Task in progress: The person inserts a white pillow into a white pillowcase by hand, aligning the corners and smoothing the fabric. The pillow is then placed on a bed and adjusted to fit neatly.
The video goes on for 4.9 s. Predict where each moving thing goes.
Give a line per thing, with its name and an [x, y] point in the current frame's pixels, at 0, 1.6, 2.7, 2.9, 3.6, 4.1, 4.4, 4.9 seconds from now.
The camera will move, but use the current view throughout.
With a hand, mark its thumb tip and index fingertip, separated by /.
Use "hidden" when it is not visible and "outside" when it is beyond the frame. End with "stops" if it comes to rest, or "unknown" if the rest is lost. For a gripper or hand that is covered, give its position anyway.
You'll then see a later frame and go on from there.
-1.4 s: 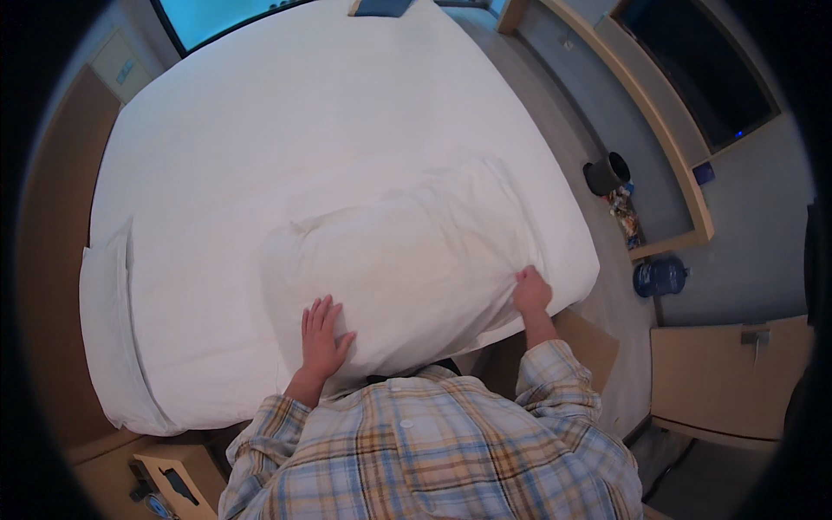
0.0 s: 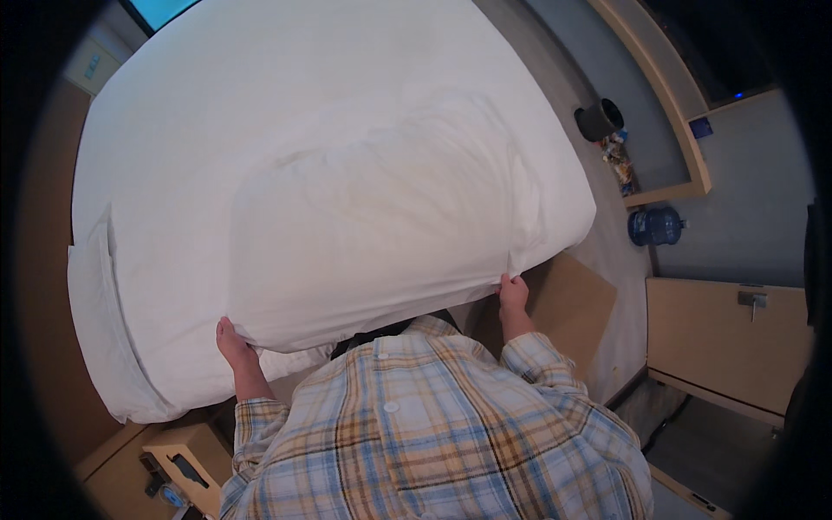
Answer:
white pillowcase: [377, 227] [364, 214] [341, 87] [337, 84] [348, 218] [339, 226] [352, 233] [351, 234]
off-white pillow insert: hidden hidden hidden hidden [460, 175] [462, 185] [473, 179] [482, 159]
left hand: [224, 319]/[233, 313] [267, 207]/[267, 193] [177, 146]/[169, 173] [179, 168]/[173, 195] [292, 311]/[289, 319] [308, 299]/[295, 286] [306, 324]/[298, 321] [305, 348]/[301, 346]
right hand: [502, 274]/[500, 278] [418, 127]/[424, 106] [488, 26]/[494, 31] [502, 53]/[506, 56] [467, 270]/[472, 269] [431, 221]/[422, 219] [452, 233]/[451, 225] [432, 133]/[426, 135]

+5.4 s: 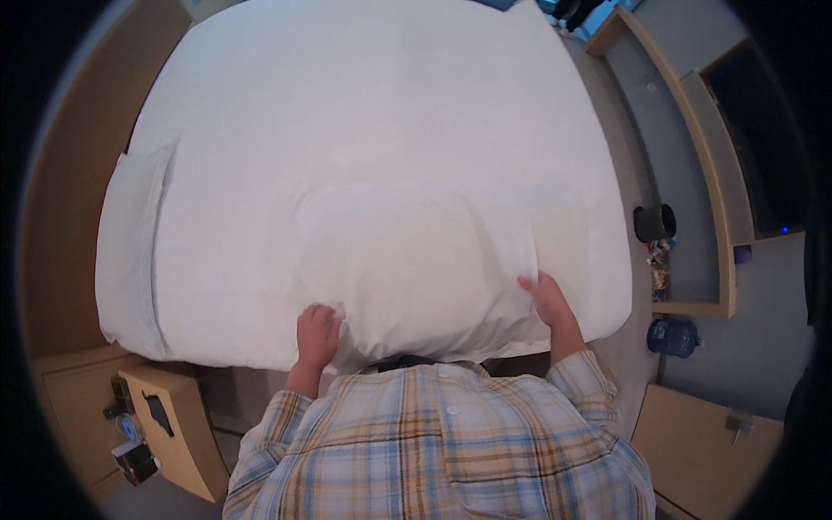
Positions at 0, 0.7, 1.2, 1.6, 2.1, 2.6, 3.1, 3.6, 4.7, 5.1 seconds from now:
white pillowcase: [422, 273] [404, 279] [413, 272] [411, 272] [412, 273] [404, 262] [411, 216] [420, 229] [427, 227] [419, 195]
off-white pillow insert: [556, 257] [558, 264] [558, 263] [548, 258] [557, 251] [555, 234] [555, 238] [549, 260] [531, 260] [483, 279]
left hand: [335, 322]/[331, 313] [308, 366]/[310, 364] [302, 353]/[302, 349] [290, 306]/[289, 307] [289, 294]/[290, 297] [256, 229]/[253, 230] [267, 125]/[266, 127] [484, 331]/[477, 313] [493, 303]/[482, 299] [427, 266]/[411, 254]
right hand: [524, 276]/[522, 272] [519, 338]/[520, 331] [519, 330]/[523, 326] [501, 285]/[500, 277] [524, 276]/[522, 271] [540, 246]/[536, 246] [535, 248]/[529, 245] [485, 286]/[479, 287] [565, 258]/[562, 257] [505, 331]/[505, 334]

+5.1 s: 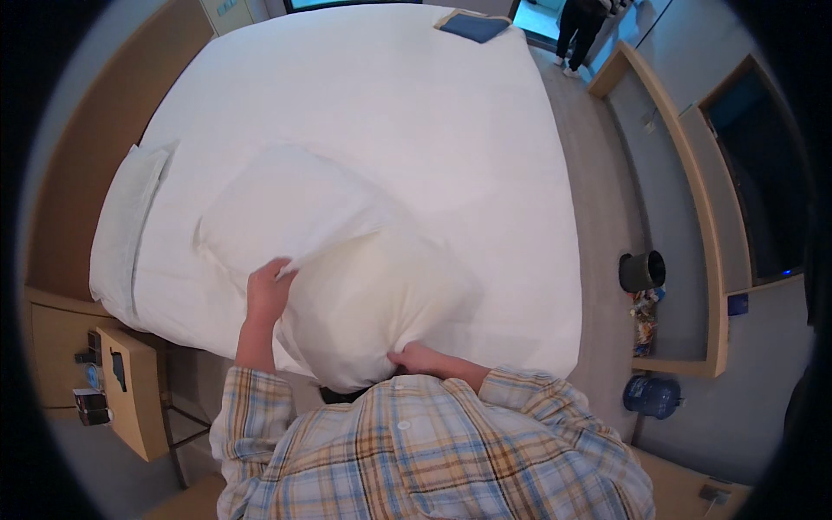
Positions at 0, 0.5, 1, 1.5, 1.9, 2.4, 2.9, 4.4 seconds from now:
white pillowcase: [296, 211] [297, 239] [302, 244] [331, 261] [341, 257] [347, 259] [352, 253] [346, 298]
off-white pillow insert: [377, 302] [375, 316] [382, 321] [420, 356] [390, 364] [401, 364] [398, 360] [377, 403]
left hand: [294, 273]/[286, 261] [298, 344]/[297, 337] [337, 299]/[336, 293] [397, 366]/[396, 361] [352, 352]/[353, 343] [355, 376]/[347, 369] [312, 361]/[303, 351] [301, 413]/[313, 410]
right hand: [390, 356]/[397, 362] [426, 285]/[442, 268] [405, 315]/[402, 311] [416, 321]/[413, 314] [417, 341]/[427, 340] [437, 331]/[441, 324] [459, 297]/[456, 276] [451, 389]/[442, 383]

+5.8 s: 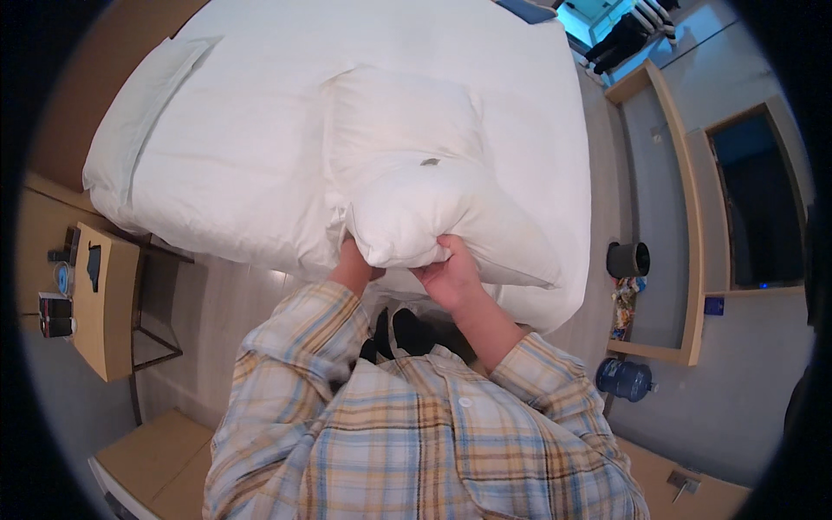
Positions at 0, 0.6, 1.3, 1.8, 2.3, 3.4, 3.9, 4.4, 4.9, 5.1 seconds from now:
white pillowcase: [406, 130] [402, 148] [394, 174] [399, 169] [404, 169] [368, 152] [368, 153] [373, 181] [373, 200] [381, 194]
off-white pillow insert: [435, 218] [433, 254] [407, 284] [391, 275] [374, 257] [346, 237] [364, 239] [338, 274] [344, 284] [363, 248]
left hand: [384, 258]/[388, 232] [398, 322]/[394, 311] [337, 321]/[333, 302] [354, 351]/[358, 318] [382, 348]/[381, 330] [360, 302]/[342, 300] [329, 267]/[315, 274] [404, 329]/[391, 335] [382, 321]/[366, 318] [384, 297]/[360, 288]
right hand: [439, 233]/[425, 224] [380, 281]/[389, 264] [442, 371]/[440, 346] [439, 313]/[434, 281] [401, 292]/[415, 260] [373, 297]/[369, 294] [445, 301]/[413, 268] [386, 307]/[370, 312] [423, 293]/[424, 293] [434, 245]/[447, 242]

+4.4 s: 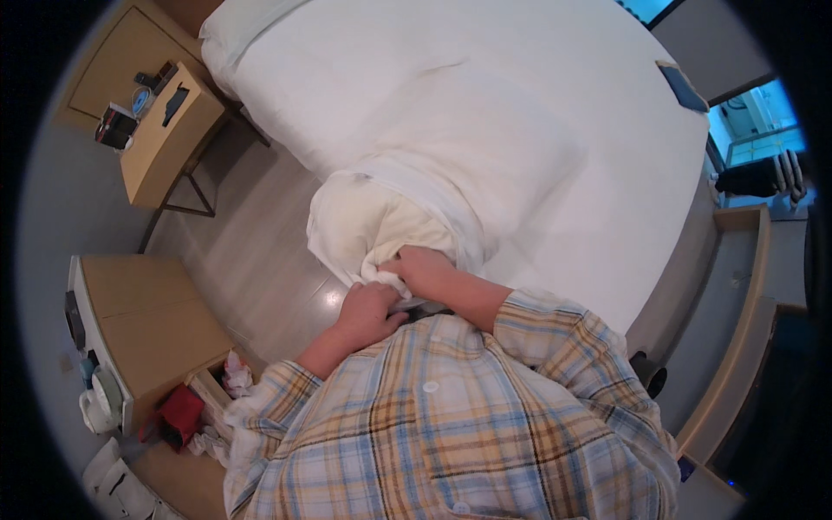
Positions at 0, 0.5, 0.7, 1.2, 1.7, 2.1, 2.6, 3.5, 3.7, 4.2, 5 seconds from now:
white pillowcase: [455, 162] [446, 180] [454, 178] [482, 183] [477, 192] [476, 194] [473, 197] [484, 214] [483, 215] [474, 207] [515, 123]
off-white pillow insert: [377, 227] [377, 239] [410, 217] [436, 250] [424, 261] [429, 273] [434, 278] hidden hidden hidden hidden
left hand: [403, 310]/[389, 309] [388, 292]/[376, 281] [401, 272]/[386, 251] [448, 304]/[440, 285] [412, 297]/[391, 295] [455, 317]/[434, 309] [433, 324]/[421, 305] [396, 294]/[403, 287] [398, 324]/[405, 318] [407, 325]/[405, 313] [492, 283]/[494, 263]
right hand: [402, 282]/[386, 277] [441, 290]/[444, 290] [476, 253]/[491, 258] [501, 247]/[506, 239] [486, 278]/[488, 276] [490, 294]/[487, 287] [439, 298]/[440, 298] [494, 324]/[497, 317] [494, 350]/[496, 344] [533, 292]/[541, 286] [570, 206]/[577, 196]

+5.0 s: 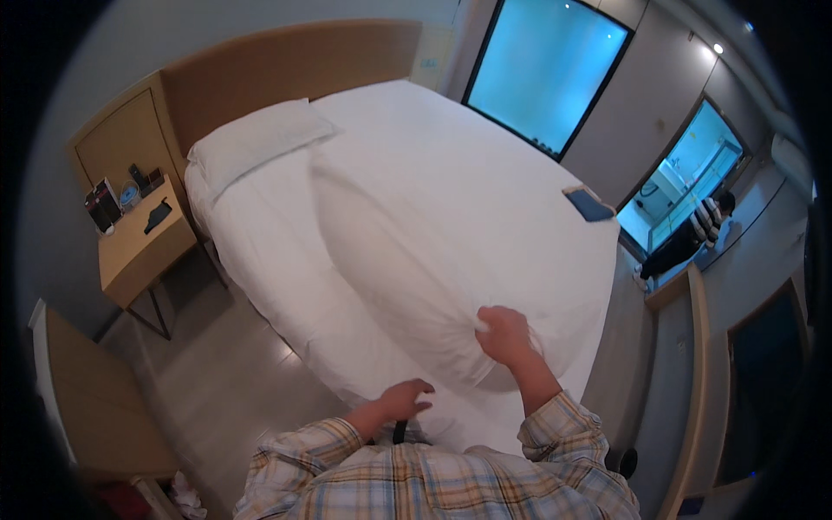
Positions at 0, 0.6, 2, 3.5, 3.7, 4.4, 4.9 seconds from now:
white pillowcase: [429, 279] [401, 363] [439, 362] [451, 366] [461, 367] [489, 363] [485, 376]
left hand: [427, 404]/[427, 390] [335, 403]/[335, 399] [383, 354]/[390, 328] [408, 335]/[415, 321] [419, 334]/[424, 319] [460, 361]/[468, 346] [461, 363]/[471, 351]
right hand: [474, 332]/[479, 324] [444, 439]/[440, 436] [462, 367]/[474, 350] [525, 401]/[531, 403] [530, 399]/[538, 404] [494, 367]/[504, 356] [504, 415]/[515, 407]

